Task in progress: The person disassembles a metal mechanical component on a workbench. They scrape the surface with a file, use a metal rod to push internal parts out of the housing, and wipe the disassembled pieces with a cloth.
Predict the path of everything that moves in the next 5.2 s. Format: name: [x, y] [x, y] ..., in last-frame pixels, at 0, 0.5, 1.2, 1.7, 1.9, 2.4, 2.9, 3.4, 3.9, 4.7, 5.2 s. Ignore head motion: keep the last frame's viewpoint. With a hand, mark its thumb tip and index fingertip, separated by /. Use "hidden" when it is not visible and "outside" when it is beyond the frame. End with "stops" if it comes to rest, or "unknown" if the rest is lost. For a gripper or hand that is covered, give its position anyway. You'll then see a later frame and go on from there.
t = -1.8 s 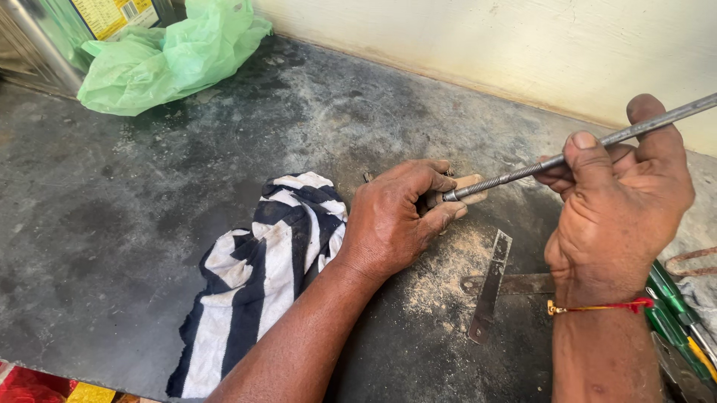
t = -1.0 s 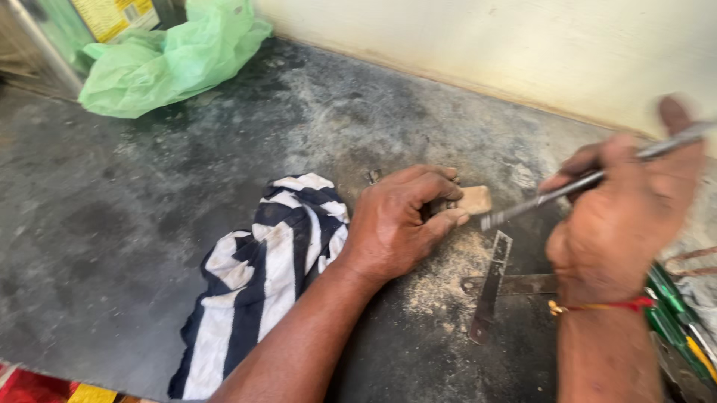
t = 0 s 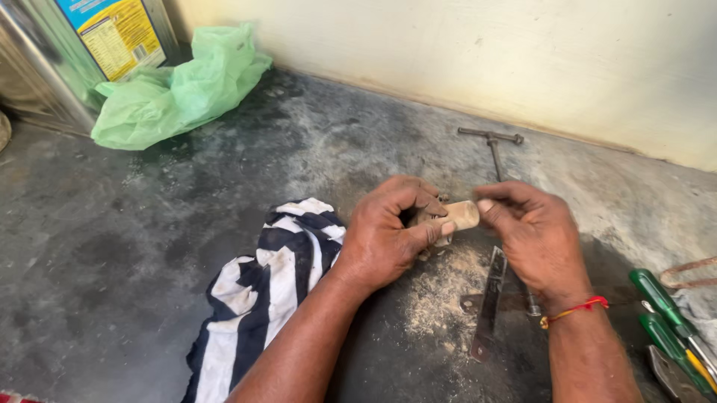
dusty metal valve body: [430, 233] [427, 228] [419, 216] [422, 221] [416, 216] [417, 216] [419, 214] [420, 215] [423, 215] [423, 212] [406, 224]
square-flanged metal cap: [459, 215] [457, 212] [446, 199] [447, 204] [446, 201] [447, 202] [448, 200] [450, 200] [450, 200] [450, 198] [440, 201]
small metal screw: hidden hidden [426, 208] [425, 208] [424, 208] [425, 208] [427, 206] [429, 206] [431, 207] [428, 203] [389, 170]
left hand: [449, 226]/[437, 211] [435, 228]/[442, 210] [428, 213]/[420, 202] [429, 213]/[428, 201] [432, 215]/[415, 207] [427, 215]/[417, 203] [430, 213]/[418, 199] [433, 212]/[422, 203] [439, 214]/[424, 202] [437, 210]/[427, 198] [379, 168]/[389, 154]
right hand: [483, 205]/[479, 193] [462, 199]/[452, 195] [448, 192]/[440, 187] [450, 195]/[440, 189] [449, 193]/[440, 188] [449, 191]/[441, 186] [449, 193]/[440, 188] [451, 191]/[441, 188] stops

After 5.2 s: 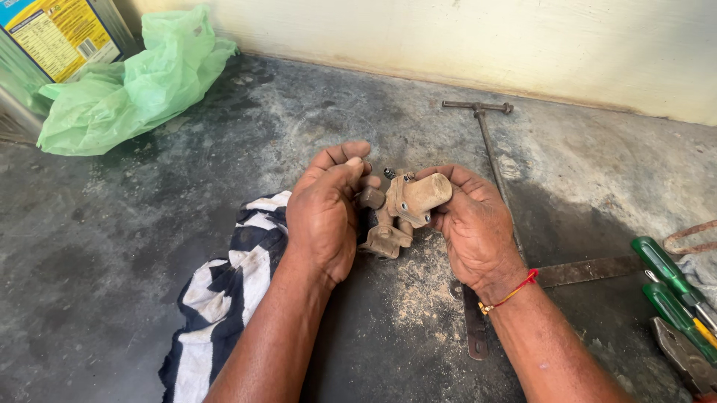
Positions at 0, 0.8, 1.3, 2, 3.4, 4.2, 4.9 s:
dusty metal valve body: [390, 222] [388, 242] [385, 243] [383, 244] [380, 244] [350, 243] [359, 249]
square-flanged metal cap: [425, 194] [418, 203] [418, 204] [417, 203] [411, 205] [364, 197] [373, 205]
small metal screw: [409, 176] [399, 188] [398, 188] [396, 188] [382, 170] [351, 150] [356, 150]
left hand: [354, 165]/[364, 148] [388, 192]/[409, 182] [394, 187]/[406, 187] [388, 180]/[410, 180] [376, 176]/[379, 169] [347, 150]/[351, 142] [348, 153]/[354, 144]
right hand: [435, 178]/[420, 178] [429, 184]/[419, 183] [429, 185]/[419, 183] [429, 184]/[418, 183] [422, 187]/[415, 188] [405, 213]/[395, 187] [409, 211]/[396, 192]

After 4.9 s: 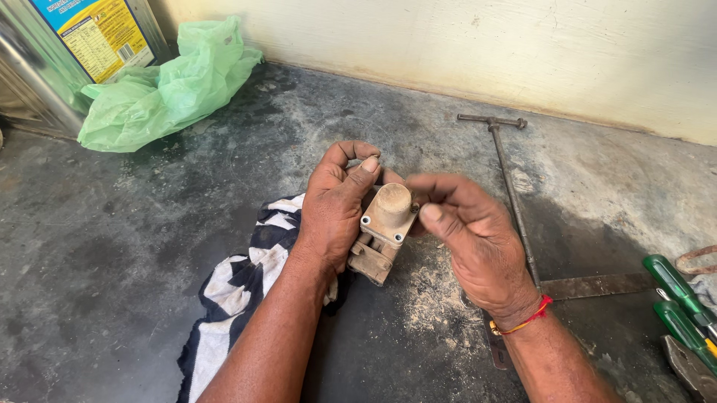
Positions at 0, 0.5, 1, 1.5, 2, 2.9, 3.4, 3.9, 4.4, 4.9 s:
dusty metal valve body: [375, 251] [377, 253] [375, 253] [375, 254] [376, 254] [375, 253] [374, 255] [374, 253] [385, 256] [419, 271]
square-flanged metal cap: [391, 209] [394, 213] [392, 212] [394, 213] [394, 213] [393, 211] [392, 212] [393, 210] [413, 220] [459, 240]
small metal screw: [416, 207] [417, 214] [416, 211] [417, 212] [417, 212] [418, 209] [416, 207] [416, 207] [459, 180] hidden
left hand: [371, 159]/[376, 150] [374, 161]/[379, 154] [374, 159]/[377, 151] [373, 161]/[378, 154] [377, 160]/[381, 155] [373, 162]/[378, 154] [373, 160]/[378, 152] [372, 160]/[378, 152] [390, 167]/[393, 157] [456, 199]/[445, 195]
right hand: [427, 216]/[415, 197] [420, 219]/[414, 198] [429, 214]/[415, 198] [426, 213]/[415, 202] [418, 220]/[416, 203] [427, 212]/[415, 194] [426, 212]/[413, 195] [427, 214]/[412, 195] [467, 185]/[454, 178] [465, 176]/[436, 185]

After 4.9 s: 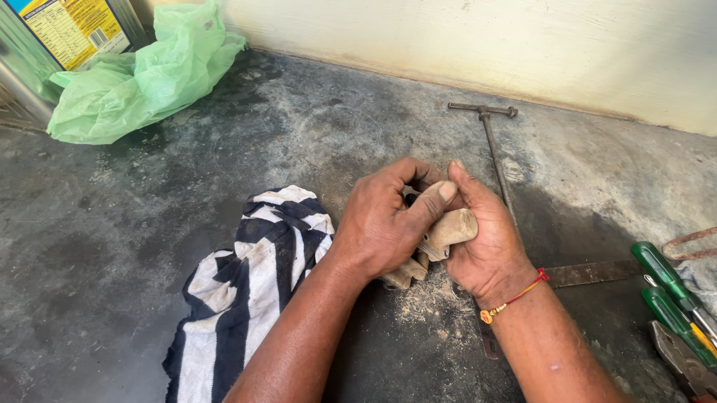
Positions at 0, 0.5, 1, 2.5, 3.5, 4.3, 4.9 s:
dusty metal valve body: [410, 262] [401, 259] [399, 262] [360, 219] [387, 210] [388, 208] [394, 203]
square-flanged metal cap: [450, 229] [439, 241] [443, 247] [375, 161] [432, 194] [469, 173] [484, 178]
slotted cylindrical plastic filter: hidden hidden hidden hidden [407, 204] [420, 201] [421, 204]
left hand: [447, 187]/[437, 184] [407, 156]/[419, 134] [393, 147]/[423, 132] [388, 180]/[374, 147] [422, 242]/[410, 144] [421, 238]/[414, 145] [422, 240]/[416, 147]
right hand: [456, 163]/[427, 174] [442, 163]/[393, 196] [438, 172]/[407, 192] [400, 230]/[387, 220] [436, 202]/[436, 160] [498, 173]/[483, 151] [513, 182]/[481, 155]

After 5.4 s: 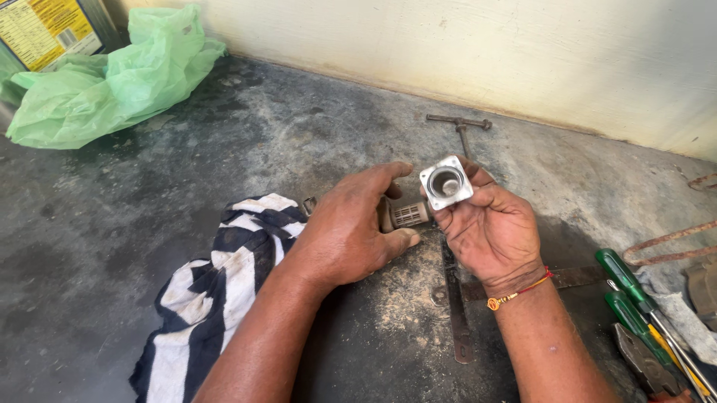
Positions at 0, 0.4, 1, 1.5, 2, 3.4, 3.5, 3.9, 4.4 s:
square-flanged metal cap: [446, 184] [446, 172] [406, 195] [313, 160] [312, 169] [298, 167] stops
slotted cylindrical plastic filter: [411, 214] [412, 212] [413, 209] [414, 206] [414, 206] [416, 196] stops
left hand: [414, 244]/[403, 165] [426, 223]/[402, 147] [444, 224]/[418, 170] [342, 177]/[308, 141] [333, 171]/[303, 153] [413, 254]/[396, 176] stops
right hand: [474, 191]/[455, 162] [472, 192]/[479, 170] [444, 208]/[437, 171] [455, 188]/[457, 173] [434, 213]/[417, 191] [419, 205]/[423, 175] [419, 204]/[424, 175] [419, 194]/[431, 189] [422, 202]/[427, 179]

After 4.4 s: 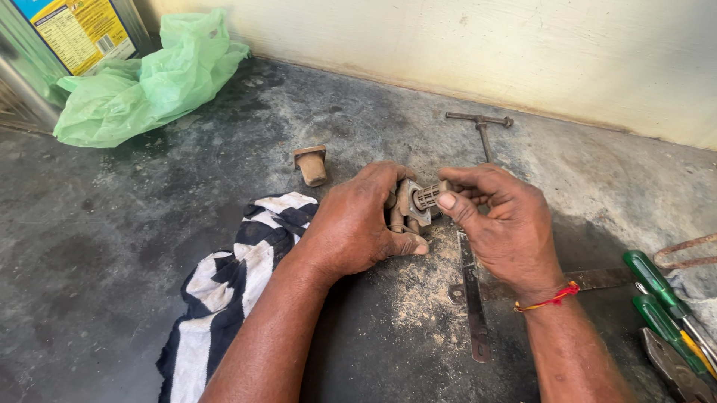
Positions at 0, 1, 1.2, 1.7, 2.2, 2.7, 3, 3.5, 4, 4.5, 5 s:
dusty metal valve body: [406, 208] [408, 208] [410, 202] [411, 206] [414, 198] [408, 191] [405, 190] [403, 184] [412, 192] [414, 204] [412, 194]
slotted cylindrical plastic filter: [430, 196] [507, 160] [484, 164] [476, 174] [476, 184] [459, 185] [457, 185] [458, 180] [457, 175] [451, 186] [452, 191]
left hand: [426, 257]/[410, 178] [426, 256]/[412, 178] [425, 253]/[413, 179] [428, 256]/[410, 171] [421, 248]/[412, 162] [415, 236]/[408, 159] [416, 237]/[405, 159] [426, 226]/[399, 149] [439, 237]/[403, 159] [436, 253]/[416, 172] [436, 241]/[410, 164]
right hand: [436, 200]/[441, 177] [521, 151]/[514, 134] [503, 166]/[498, 152] [490, 182]/[467, 169] [489, 186]/[465, 167] [478, 188]/[459, 174] [479, 188]/[462, 173] [481, 184]/[465, 170] [471, 187]/[477, 172] [462, 202]/[467, 183] [483, 192]/[492, 168]

